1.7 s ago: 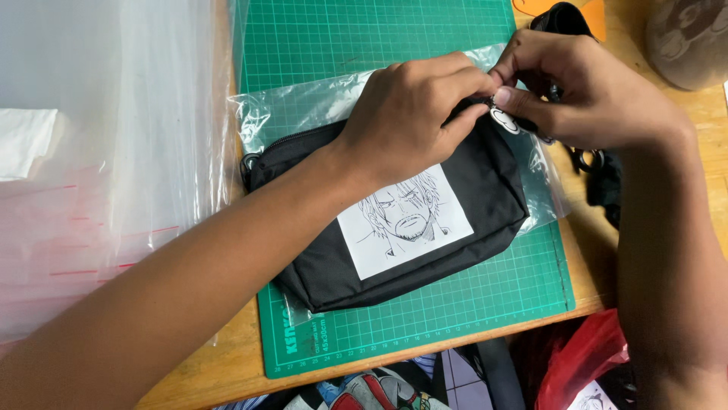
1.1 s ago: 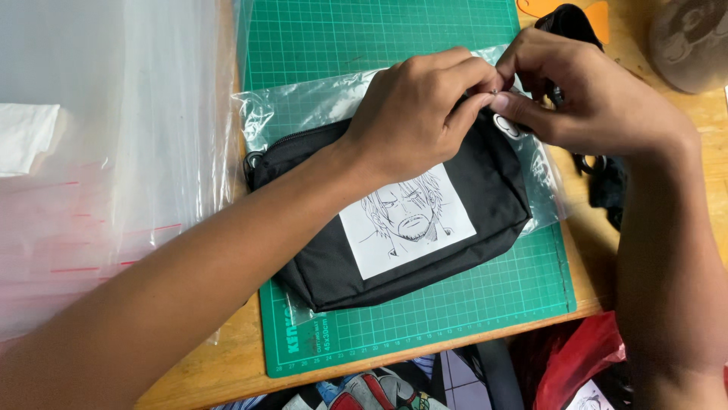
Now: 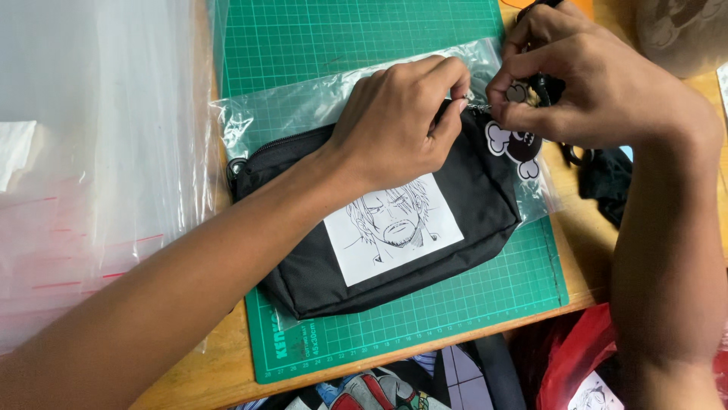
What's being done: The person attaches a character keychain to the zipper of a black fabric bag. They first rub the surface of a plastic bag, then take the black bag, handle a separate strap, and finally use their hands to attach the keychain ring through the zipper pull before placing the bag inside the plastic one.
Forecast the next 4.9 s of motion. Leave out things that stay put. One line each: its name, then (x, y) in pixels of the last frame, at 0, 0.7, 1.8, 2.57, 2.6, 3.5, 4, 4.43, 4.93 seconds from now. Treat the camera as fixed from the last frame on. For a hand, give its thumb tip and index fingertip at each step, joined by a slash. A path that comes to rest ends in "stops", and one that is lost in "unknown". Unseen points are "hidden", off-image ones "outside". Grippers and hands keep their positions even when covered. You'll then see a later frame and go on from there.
black fabric bag with printed patch: (379, 216) (381, 220) (385, 214) (370, 203) stops
skull character keychain tag: (518, 146) (493, 125) (455, 60) stops
black strap with clips: (552, 91) (552, 91) (562, 57) (580, 30) (581, 30) (573, 37) (567, 35) (572, 37) (560, 47)
left hand: (456, 105)/(453, 101) (468, 121)/(449, 126) (517, 140)/(507, 112) (493, 117)/(493, 101) (493, 115)/(495, 98) (497, 88)/(496, 78) (490, 88)/(489, 82) (479, 88)/(475, 85) (497, 94)/(485, 78)
right hand: (499, 116)/(493, 106) (516, 80)/(502, 64) (595, 148)/(573, 139) (559, 66)/(529, 49) (568, 64)/(536, 39) (524, 68)/(523, 66) (521, 64)/(515, 72) (500, 75)/(500, 90) (587, 26)/(549, 70)

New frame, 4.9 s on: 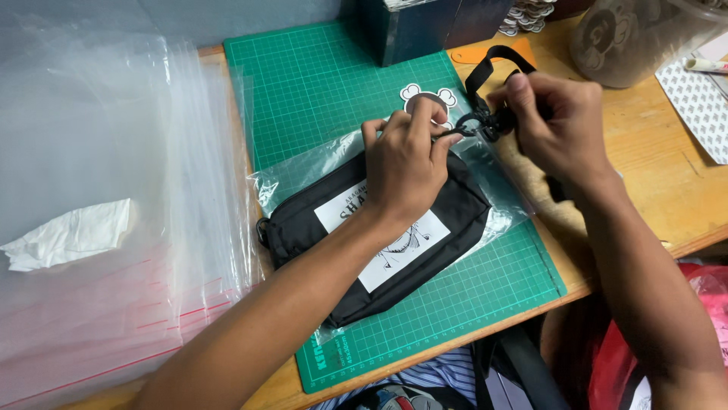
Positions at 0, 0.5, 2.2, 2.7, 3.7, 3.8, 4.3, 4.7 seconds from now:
black fabric bag with printed patch: (375, 231) (375, 231) (371, 235) (352, 240) (354, 241) (354, 243) (373, 244) (375, 240)
black strap with clips: (503, 89) (509, 99) hidden (374, 134) (366, 131) (366, 132) (368, 125) (365, 121)
left hand: (457, 133)/(442, 125) (469, 145)/(471, 138) (255, 227)/(257, 224) (250, 229)/(238, 206) (247, 232)/(217, 211) (250, 236)/(219, 212) (284, 251)/(268, 235) (289, 263)/(265, 214)
right hand: (507, 77)/(493, 109) (512, 103)/(497, 83) unknown

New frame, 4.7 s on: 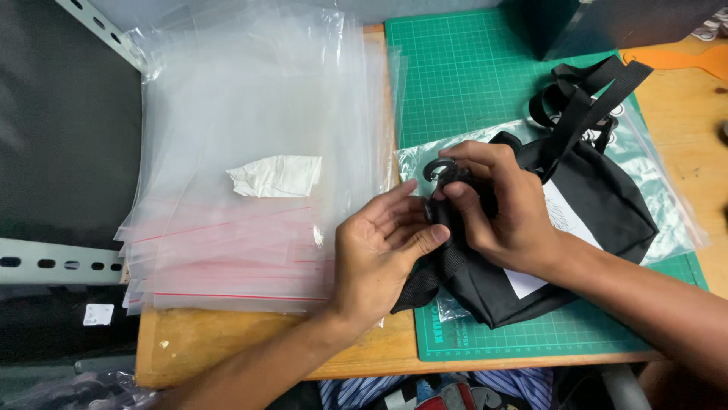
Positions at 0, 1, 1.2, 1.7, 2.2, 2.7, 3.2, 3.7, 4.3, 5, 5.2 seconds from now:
black fabric bag with printed patch: (537, 230) (526, 230) (518, 224) (516, 225) (516, 231) (526, 236) (538, 242) (533, 239) (532, 226) (540, 225) (541, 231)
black strap with clips: (577, 108) (566, 109) (564, 109) (565, 110) (559, 113) (569, 116) (583, 121) (580, 121) (587, 121) (590, 120) (584, 115)
left hand: (444, 234)/(420, 184) (432, 229)/(413, 236) (419, 219)/(406, 235) (414, 216)/(406, 239) (415, 218)/(412, 242) (430, 226)/(422, 248) (441, 233)/(411, 242) (436, 221)/(421, 190) (426, 206)/(412, 170) (431, 213)/(412, 173) (434, 223)/(427, 194)
right hand: (454, 184)/(453, 154) (440, 211)/(433, 175) (437, 215)/(430, 182) (435, 208)/(425, 182) (439, 213)/(426, 185) (446, 218)/(463, 210) (454, 213)/(452, 185) (445, 207)/(443, 189) (446, 193)/(444, 164) (439, 202)/(435, 175) (437, 211)/(432, 182)

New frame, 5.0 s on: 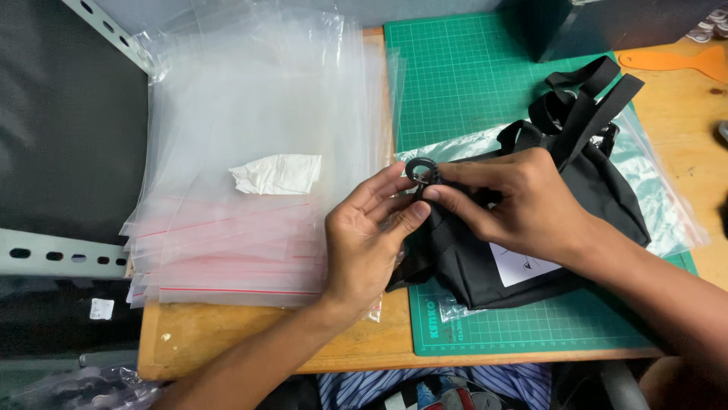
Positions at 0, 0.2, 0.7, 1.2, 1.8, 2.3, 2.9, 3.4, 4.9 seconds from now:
left hand: (426, 208)/(408, 170) (429, 218)/(422, 189) (427, 212)/(409, 170) (428, 215)/(416, 186) (432, 223)/(426, 203) (433, 211)/(427, 183) (433, 210)/(422, 182) (433, 219)/(418, 199) (434, 212)/(423, 193)
right hand: (433, 197)/(430, 171) (431, 205)/(426, 177) (434, 200)/(430, 172) (442, 206)/(438, 175) (464, 204)/(452, 180) (465, 179)/(445, 161) (479, 203)/(463, 191) (453, 202)/(468, 184) (478, 205)/(466, 160)

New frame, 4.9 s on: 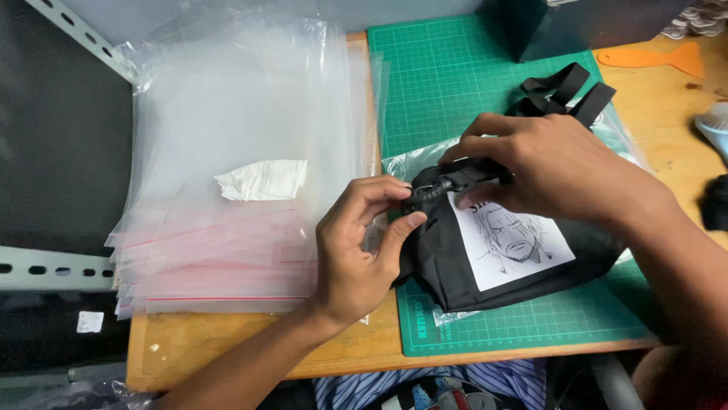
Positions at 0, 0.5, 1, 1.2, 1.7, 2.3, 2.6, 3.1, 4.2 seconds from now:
black fabric bag with printed patch: (510, 230) (512, 186) (522, 221) (525, 214) (518, 166) (643, 205) (559, 174) (543, 182) (545, 206)
black strap with clips: (555, 106) (632, 105) (613, 223) (633, 236) (627, 248) (628, 211) (665, 188) (679, 206) (489, 322)
light blue brush: (715, 131) (715, 131) (715, 131) (715, 131) (715, 131) (715, 131) outside outside outside
left hand: (416, 213)/(404, 195) (387, 229)/(400, 156) (518, 231)/(513, 214) (477, 165)/(471, 165) (452, 138)/(467, 126) (545, 176)/(564, 169) (498, 129)/(503, 128) (493, 131)/(498, 127) (616, 179)/(610, 182)
right hand: (462, 205)/(449, 161) (582, 129)/(531, 167) (545, 259)/(526, 262) (557, 289)/(534, 262) (668, 215)/(694, 184) (620, 186)/(649, 124) (672, 177)/(688, 171) (663, 259)/(713, 178) (518, 201)/(507, 198)

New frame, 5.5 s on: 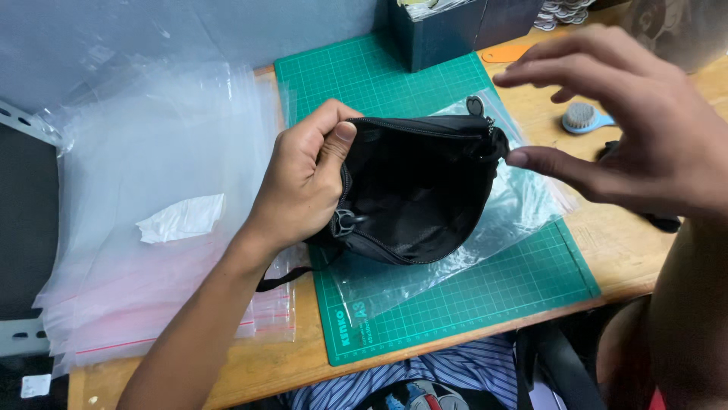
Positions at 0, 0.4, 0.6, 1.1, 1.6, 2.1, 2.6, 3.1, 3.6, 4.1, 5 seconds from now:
black fabric bag with printed patch: (415, 188) (406, 189) (408, 193) (418, 163) (444, 161) (428, 198) (417, 205) (421, 207) (451, 183) (445, 155) (474, 147)
clear plastic zip bag: (438, 208) (438, 208) (438, 208) (438, 208) (438, 208) (438, 208) (438, 208) (438, 208) (417, 222) (413, 212) (365, 186)
left hand: (352, 123)/(363, 144) (365, 135)/(373, 156) (399, 174)/(377, 160) (335, 188)/(364, 167) (372, 145)/(347, 125) (370, 167)/(340, 147) (428, 230)/(425, 172) (433, 228)/(419, 165) (386, 294)/(362, 252) (373, 202)/(345, 170) (441, 302)/(396, 220)
right hand: (506, 160)/(500, 91) (475, 176)/(479, 141) (474, 181)/(488, 153) (513, 154)/(507, 138) (589, 72)/(549, 89) (471, 141)/(497, 114) (427, 201)/(422, 146) (426, 204)/(422, 144) (449, 164)/(495, 142) (508, 164)/(498, 88) (540, 134)/(527, 107)

